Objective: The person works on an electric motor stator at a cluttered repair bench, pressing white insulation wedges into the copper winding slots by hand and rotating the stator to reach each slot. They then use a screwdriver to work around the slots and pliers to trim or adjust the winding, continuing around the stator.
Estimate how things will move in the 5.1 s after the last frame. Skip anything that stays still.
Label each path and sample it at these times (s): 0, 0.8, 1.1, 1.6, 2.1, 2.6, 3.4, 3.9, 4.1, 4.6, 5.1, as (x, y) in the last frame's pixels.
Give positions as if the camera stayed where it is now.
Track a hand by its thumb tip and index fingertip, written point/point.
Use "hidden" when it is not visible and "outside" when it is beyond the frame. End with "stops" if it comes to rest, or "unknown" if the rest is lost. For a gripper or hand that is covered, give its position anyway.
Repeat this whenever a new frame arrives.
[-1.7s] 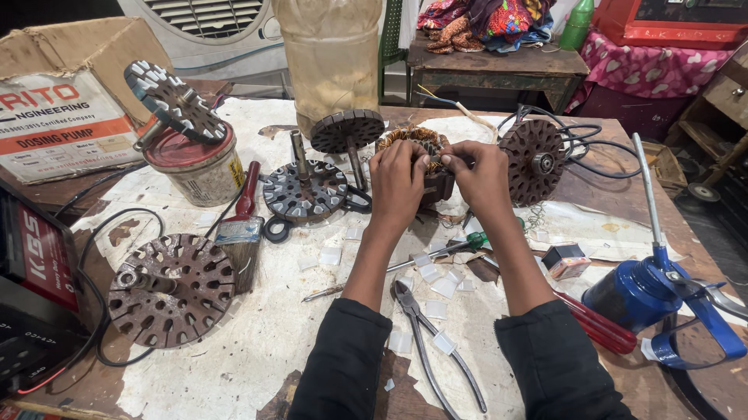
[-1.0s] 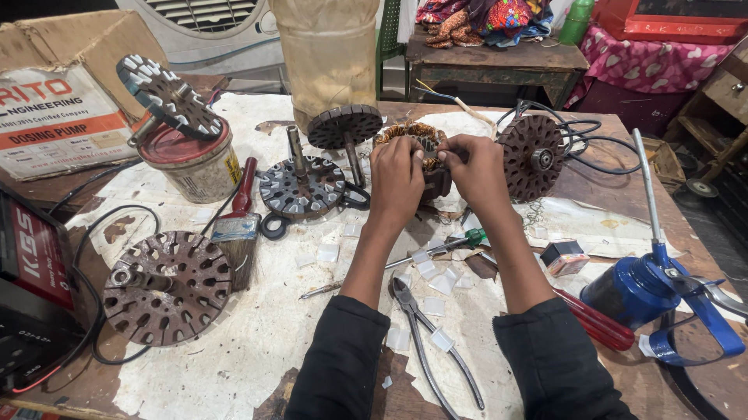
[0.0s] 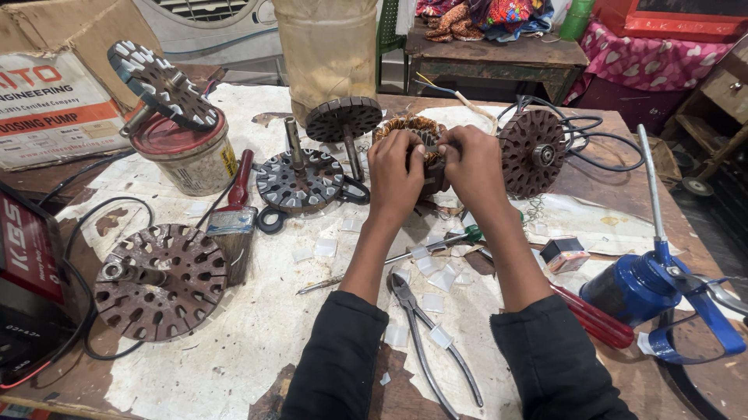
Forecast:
white insulation wedge: hidden hidden hidden hidden (414, 146) (431, 142) (427, 149) (425, 151) (426, 149) stops
left hand: (420, 147)/(418, 147) (415, 149)/(416, 132) (414, 152)/(414, 134) (405, 158)/(400, 131) (393, 155)/(399, 137) (414, 167)/(406, 149) (406, 169)/(408, 149) stops
right hand: (446, 146)/(445, 141) (446, 149)/(440, 141) (444, 147)/(438, 140) (437, 146)/(438, 141) (426, 152)/(429, 150) (434, 151)/(435, 153) (430, 155)/(428, 158) (427, 157)/(429, 161) (431, 158)/(434, 162) (428, 159)/(430, 163) (432, 155)/(436, 159)

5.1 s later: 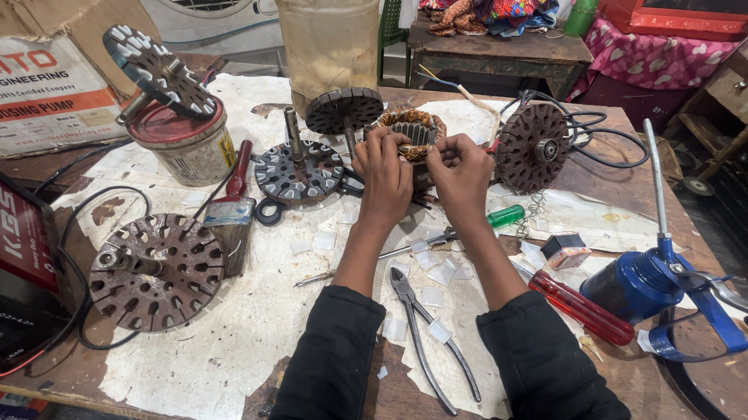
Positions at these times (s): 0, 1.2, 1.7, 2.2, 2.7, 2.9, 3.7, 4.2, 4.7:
left hand: (405, 162)/(405, 141) (407, 153)/(399, 143) (392, 154)/(391, 132) (395, 153)/(394, 142) (396, 152)/(390, 147) (394, 152)/(383, 143) (401, 142)/(371, 134) (405, 142)/(384, 145) (383, 137)/(379, 135)
right hand: (432, 146)/(435, 151) (437, 143)/(437, 145) (432, 141)/(435, 144) (431, 144)/(433, 146) (473, 159)/(483, 162) (466, 191)/(477, 185) (434, 145)/(428, 135) stops

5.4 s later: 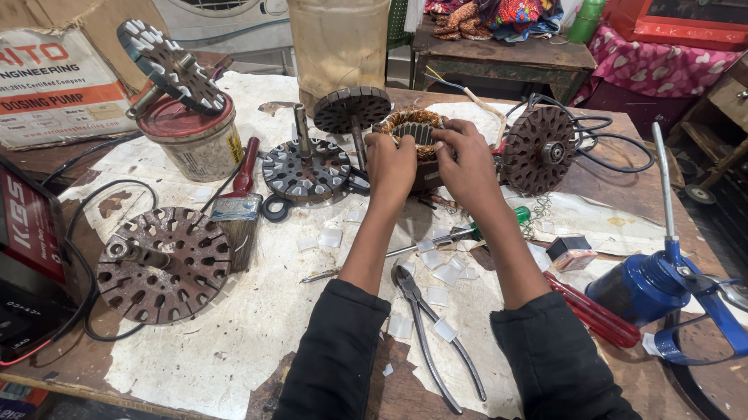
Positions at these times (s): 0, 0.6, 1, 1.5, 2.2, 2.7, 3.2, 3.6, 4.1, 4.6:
green-handled screwdriver: (428, 243) (432, 241) (434, 240) (494, 155) (581, 121) (532, 107) (539, 88) (554, 68) (590, 65) (578, 54)
left hand: (405, 137)/(375, 141) (401, 145)/(383, 132) (400, 144)/(382, 130) (377, 131)/(387, 124) (437, 167)/(430, 146) (430, 166)/(433, 147) (425, 169)/(427, 138) (426, 180)/(414, 123) (430, 174)/(411, 125) (433, 172)/(395, 121)
right hand: (439, 145)/(434, 134) (509, 226)/(505, 210) (512, 232)/(502, 210) (571, 107)/(582, 90) outside (677, 53)/(675, 17) (464, 124)/(458, 124) (472, 109)/(471, 118) (505, 90)/(508, 98) (488, 97)/(491, 96)

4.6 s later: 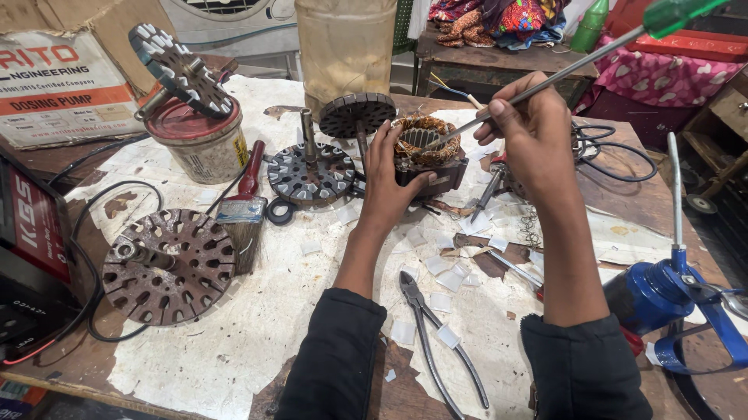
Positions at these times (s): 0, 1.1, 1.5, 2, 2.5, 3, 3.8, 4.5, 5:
green-handled screwdriver: (590, 58) (572, 58) (568, 60) (575, 55) (584, 58) (587, 87) (485, 244) (452, 268) (452, 268)
left hand: (437, 177)/(399, 124) (436, 179)/(406, 138) (434, 178)/(404, 137) (435, 177)/(404, 136) (437, 178)/(405, 136) (406, 152)/(405, 132) (400, 153)/(405, 137) (402, 155)/(406, 139) (396, 148)/(389, 122)
right hand: (495, 101)/(498, 101) (478, 103)/(487, 107) (478, 95)/(486, 99) (482, 93)/(491, 99) (489, 92)/(498, 101) (554, 97)/(549, 123) (473, 187)/(483, 196) (446, 139)/(460, 115) (402, 180)/(417, 142)

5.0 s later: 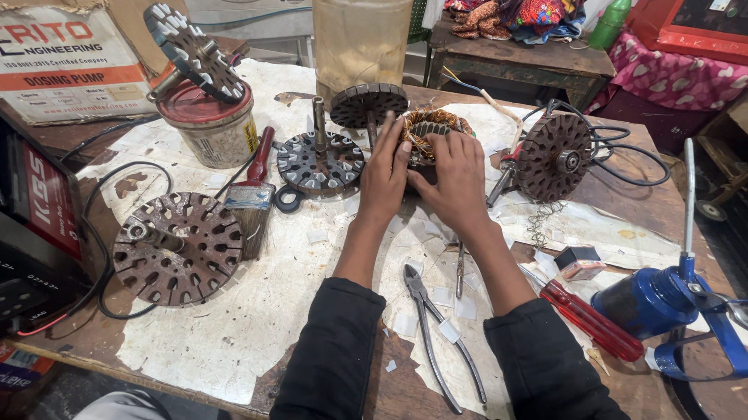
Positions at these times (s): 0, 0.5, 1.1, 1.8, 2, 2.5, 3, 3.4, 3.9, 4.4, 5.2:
motor stator with copper windings: (435, 144) (431, 139) (425, 140) (418, 137) (420, 137) (422, 133) (426, 135) (429, 144) (423, 166) (427, 178) (423, 169)
metal cutting pliers: (429, 315) (429, 315) (429, 315) (429, 315) (429, 315) (429, 315) (429, 315) (429, 315) (429, 315) (429, 315) (427, 254)
left hand: (408, 141)/(402, 114) (400, 143)/(411, 121) (377, 134)/(379, 115) (309, 136)/(305, 130) (316, 139)/(314, 134) (344, 141)/(304, 116) (424, 153)/(412, 117) (429, 170)/(419, 141) (407, 214)/(407, 171) (408, 236)/(410, 202) (384, 195)/(375, 179)
right hand: (411, 174)/(430, 136) (405, 160)/(428, 142) (397, 164)/(423, 138) (393, 164)/(419, 141) (394, 162)/(419, 139) (392, 161)/(421, 122) (413, 166)/(443, 97) (444, 150)/(469, 105) (416, 177)/(432, 139) (431, 241)/(442, 193) (425, 225)/(429, 238)

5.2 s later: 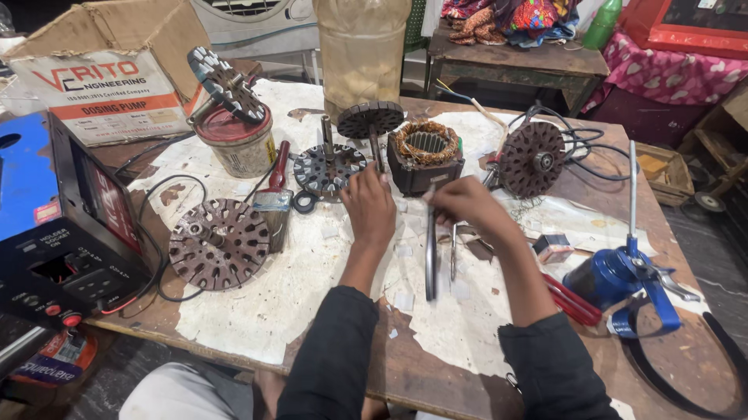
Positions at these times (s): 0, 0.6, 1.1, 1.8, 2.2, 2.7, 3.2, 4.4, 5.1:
metal cutting pliers: (431, 233) (439, 195) (411, 179) (404, 168) (401, 171) (409, 171) (424, 187) (430, 183) (425, 180)
left hand: (389, 174)/(380, 161) (399, 175)/(390, 162) (398, 176)/(404, 185) (383, 167)/(390, 178) (383, 165)/(389, 153) (374, 164)/(375, 150) (403, 180)/(395, 149) (405, 172)/(395, 145) (406, 172)/(396, 142)
right hand: (427, 199)/(432, 213) (455, 133)/(457, 129) (398, 166)/(403, 145) (396, 207)/(393, 205) (391, 214)/(372, 184) (396, 191)/(387, 162) (432, 207)/(413, 194) (435, 203)/(420, 195) (423, 197)/(416, 186)

